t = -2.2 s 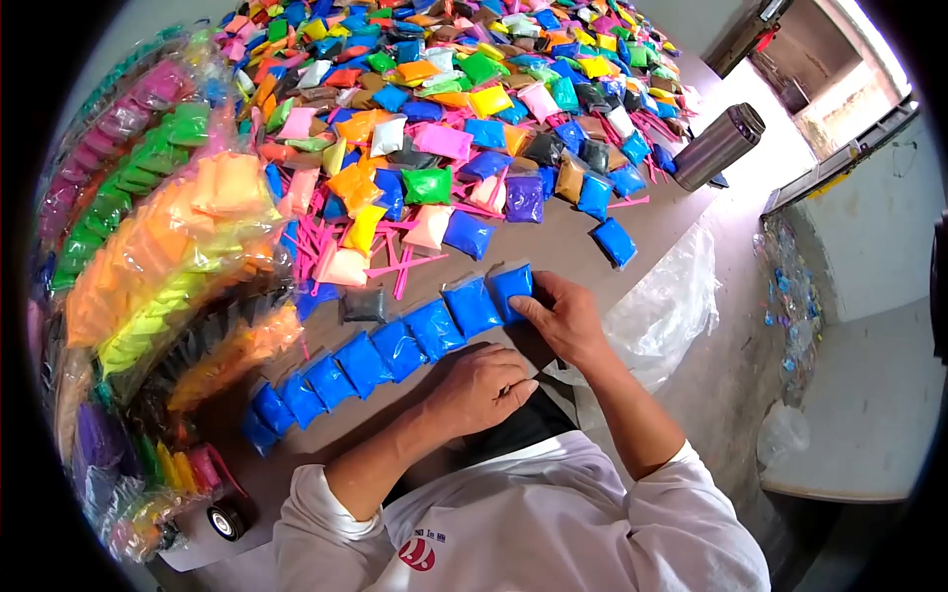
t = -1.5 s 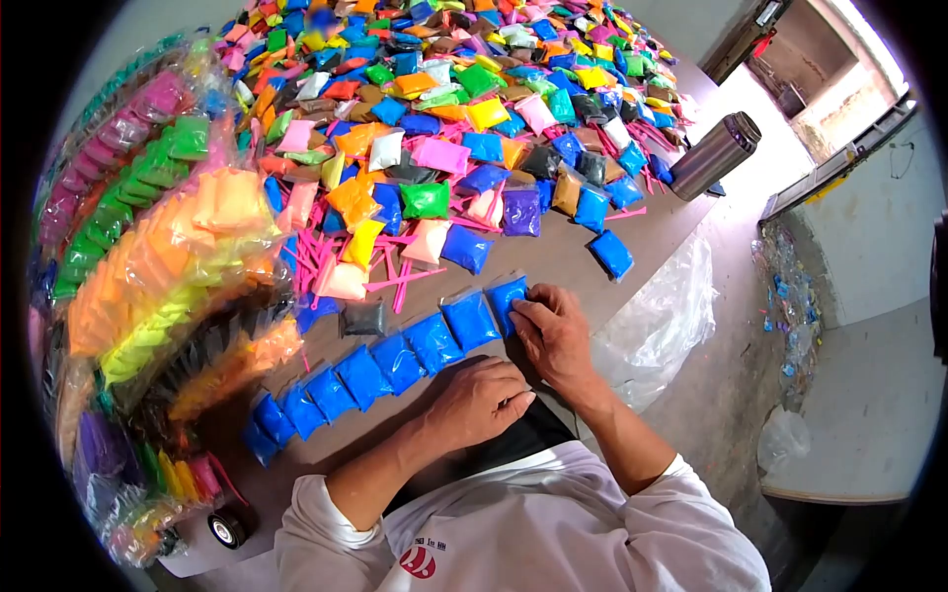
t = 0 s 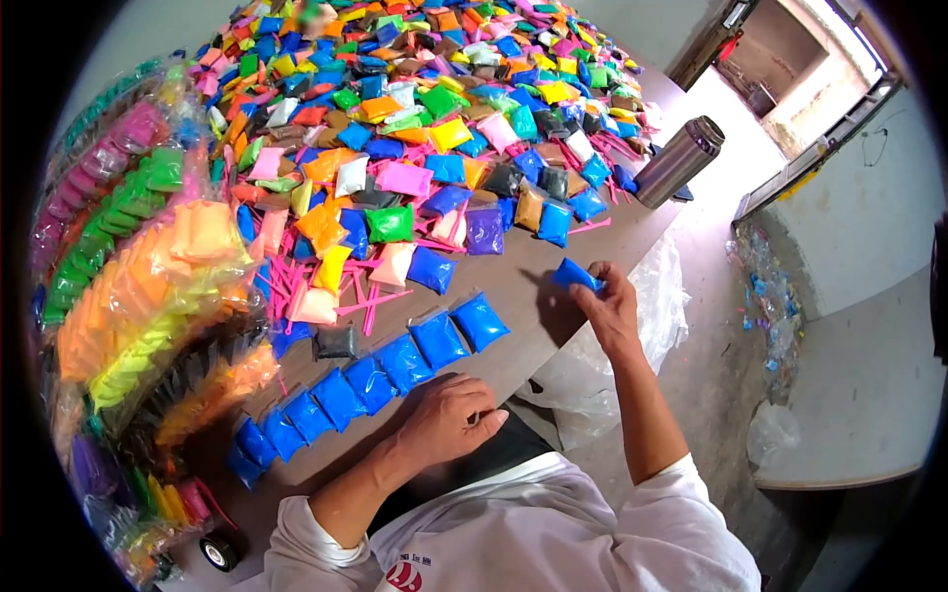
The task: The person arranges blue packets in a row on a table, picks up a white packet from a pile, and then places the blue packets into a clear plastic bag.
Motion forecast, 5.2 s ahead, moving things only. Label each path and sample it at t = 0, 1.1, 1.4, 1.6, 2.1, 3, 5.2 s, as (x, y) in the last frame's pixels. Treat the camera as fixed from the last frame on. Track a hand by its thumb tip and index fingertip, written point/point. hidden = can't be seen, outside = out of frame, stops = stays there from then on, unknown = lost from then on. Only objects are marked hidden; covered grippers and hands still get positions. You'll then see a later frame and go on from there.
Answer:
blue packet: (576, 277) (493, 400) (501, 398) (499, 398) (501, 394) (504, 406) (497, 311)
left hand: (501, 414)/(486, 413) (501, 422)/(490, 405) (501, 423)/(491, 404) (502, 420)/(487, 405) (502, 412)/(488, 400) (506, 429)/(495, 407) (485, 428)/(476, 423)
right hand: (573, 287)/(587, 273) (498, 400)/(497, 391) (499, 406)/(498, 398) (499, 405)/(499, 398) (507, 401)/(500, 387) (516, 405)/(509, 400) (360, 500)/(331, 462)

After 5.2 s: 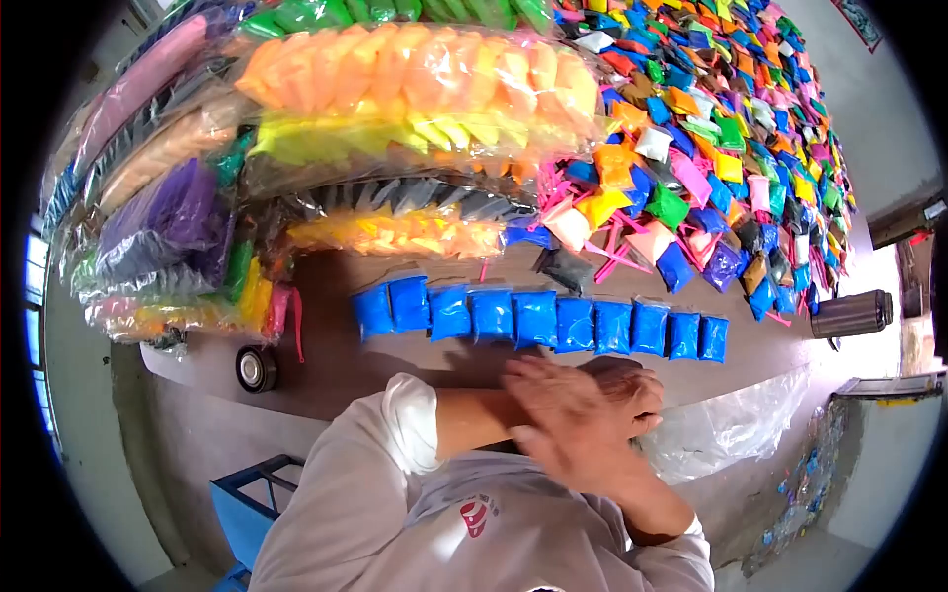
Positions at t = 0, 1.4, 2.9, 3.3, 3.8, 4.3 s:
blue packet: (683, 334) (683, 334) (683, 334) (666, 326) stops
blue packet: (714, 339) (714, 339) (722, 336) (695, 330) stops
right hand: (520, 428)/(519, 377) (438, 396)/(477, 335) (704, 355)/(725, 333) (685, 353)/(705, 329) (726, 339)/(737, 324) (786, 267)/(796, 250)

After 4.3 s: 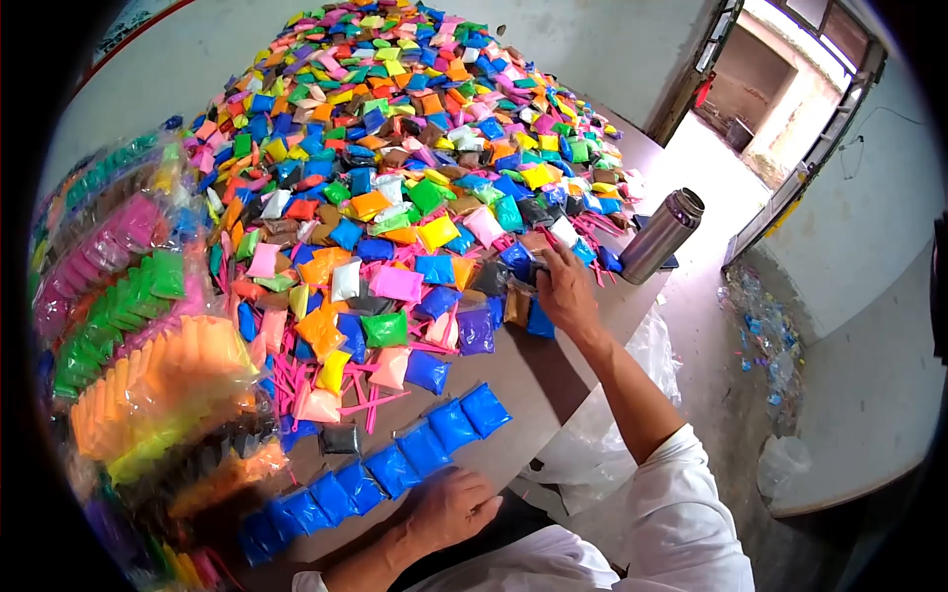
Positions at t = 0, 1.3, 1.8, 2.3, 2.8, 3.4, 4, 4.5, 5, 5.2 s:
blue packet: hidden (576, 221) (535, 417) (484, 466) (493, 466) (540, 414) (524, 381) (520, 384) (514, 385) (507, 389)
right hand: (543, 274)/(543, 252) (589, 212)/(576, 216) (538, 409)/(525, 404) (490, 473)/(476, 472) (493, 473)/(484, 473) (531, 420)/(529, 420) (528, 389)/(530, 374) (524, 400)/(530, 388) (508, 390)/(508, 382) (489, 385)/(486, 375)

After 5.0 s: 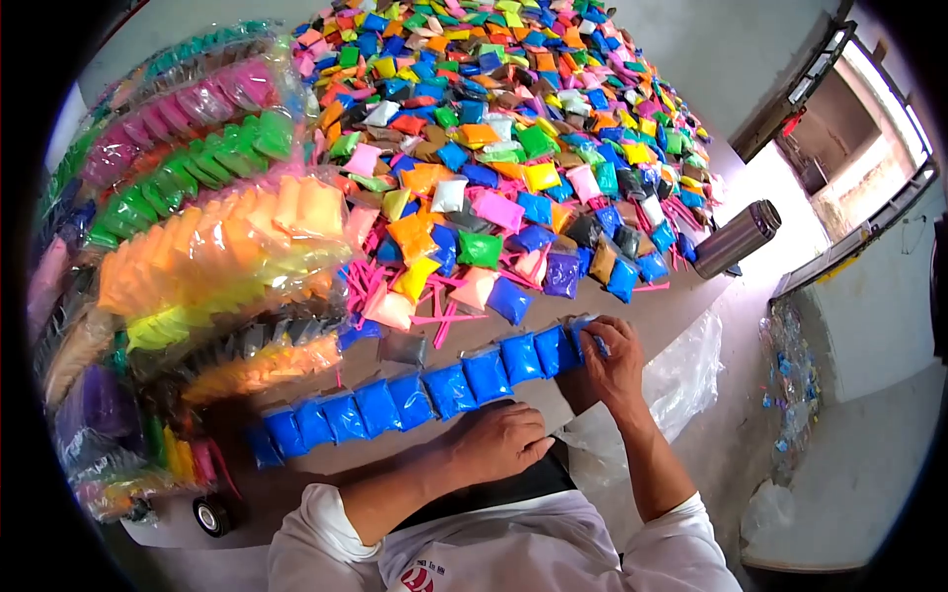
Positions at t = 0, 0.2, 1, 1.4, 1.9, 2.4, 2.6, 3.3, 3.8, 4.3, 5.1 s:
blue packet: hidden hidden hidden hidden hidden (537, 110) (555, 124) (558, 411) stops
left hand: (549, 444)/(535, 441) (548, 443)/(535, 439) (544, 443)/(534, 439) (548, 444)/(532, 442) (545, 451)/(533, 451) (542, 473)/(535, 468) (541, 464)/(536, 458) (549, 438)/(535, 432) (553, 440)/(538, 437) (551, 437)/(543, 432) (556, 441)/(548, 432)
right hand: (584, 336)/(586, 327) (570, 325)/(570, 314) (470, 244)/(469, 213) (477, 170)/(477, 164) (528, 105)/(526, 101) (538, 107)/(544, 111) (565, 113)/(560, 120) (572, 404)/(566, 392) (557, 421)/(551, 419) (560, 427)/(550, 428) (558, 425)/(543, 413)

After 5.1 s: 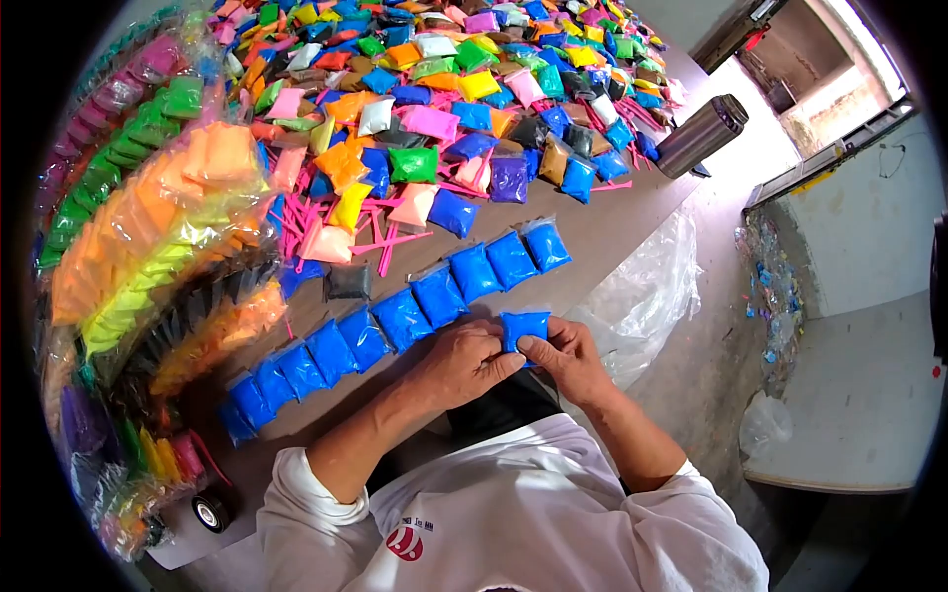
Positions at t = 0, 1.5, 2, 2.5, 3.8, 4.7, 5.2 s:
blue packet: (524, 332) (580, 233) (570, 233) stops
left hand: (523, 359)/(514, 351) (515, 365)/(500, 364) (513, 365)/(500, 366) (510, 366)/(512, 351) (509, 365)/(502, 362) stops
right hand: (522, 341)/(505, 330) (548, 245)/(559, 231) (479, 276)/(486, 257) (408, 330)/(420, 311) (287, 392)/(255, 375) (639, 317)/(641, 303) (650, 250)/(666, 240)

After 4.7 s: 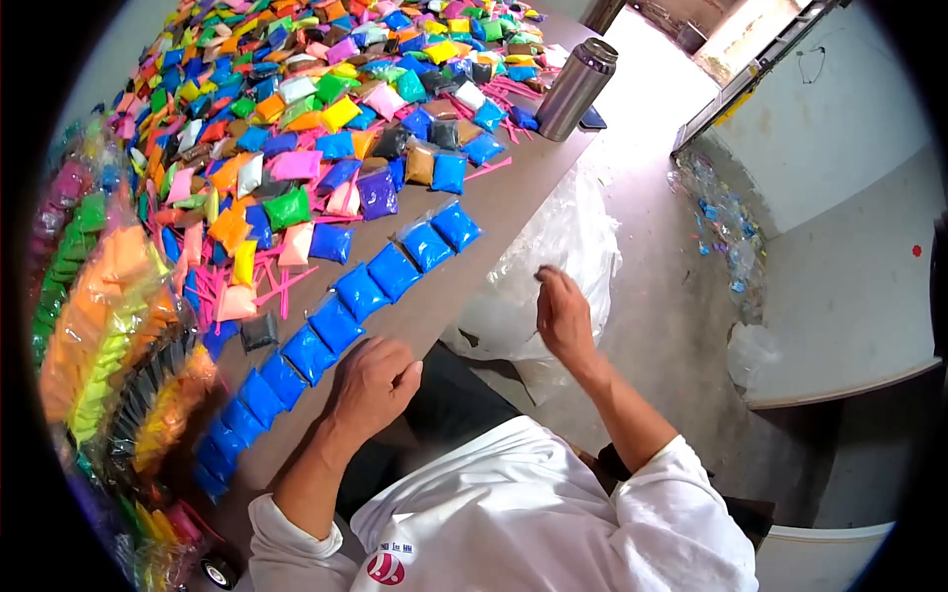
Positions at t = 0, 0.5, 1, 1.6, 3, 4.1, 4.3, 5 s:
clear plastic bag: hidden hidden (581, 251) (534, 298) (428, 331) (487, 363) (471, 359) (475, 348)
left hand: (416, 367)/(405, 370) (415, 363)/(406, 368) (410, 360)/(403, 365) (394, 357)/(398, 356) (397, 354)/(402, 368) (378, 357)/(398, 368) (395, 371)/(401, 366) (390, 366)/(395, 342)
right hand: (544, 290)/(542, 276) (553, 218)/(568, 204) (607, 222)/(608, 220) (587, 275)/(579, 238) (482, 328)/(478, 300) (438, 283)/(469, 303) (404, 285)/(434, 293) (388, 267)/(411, 285)

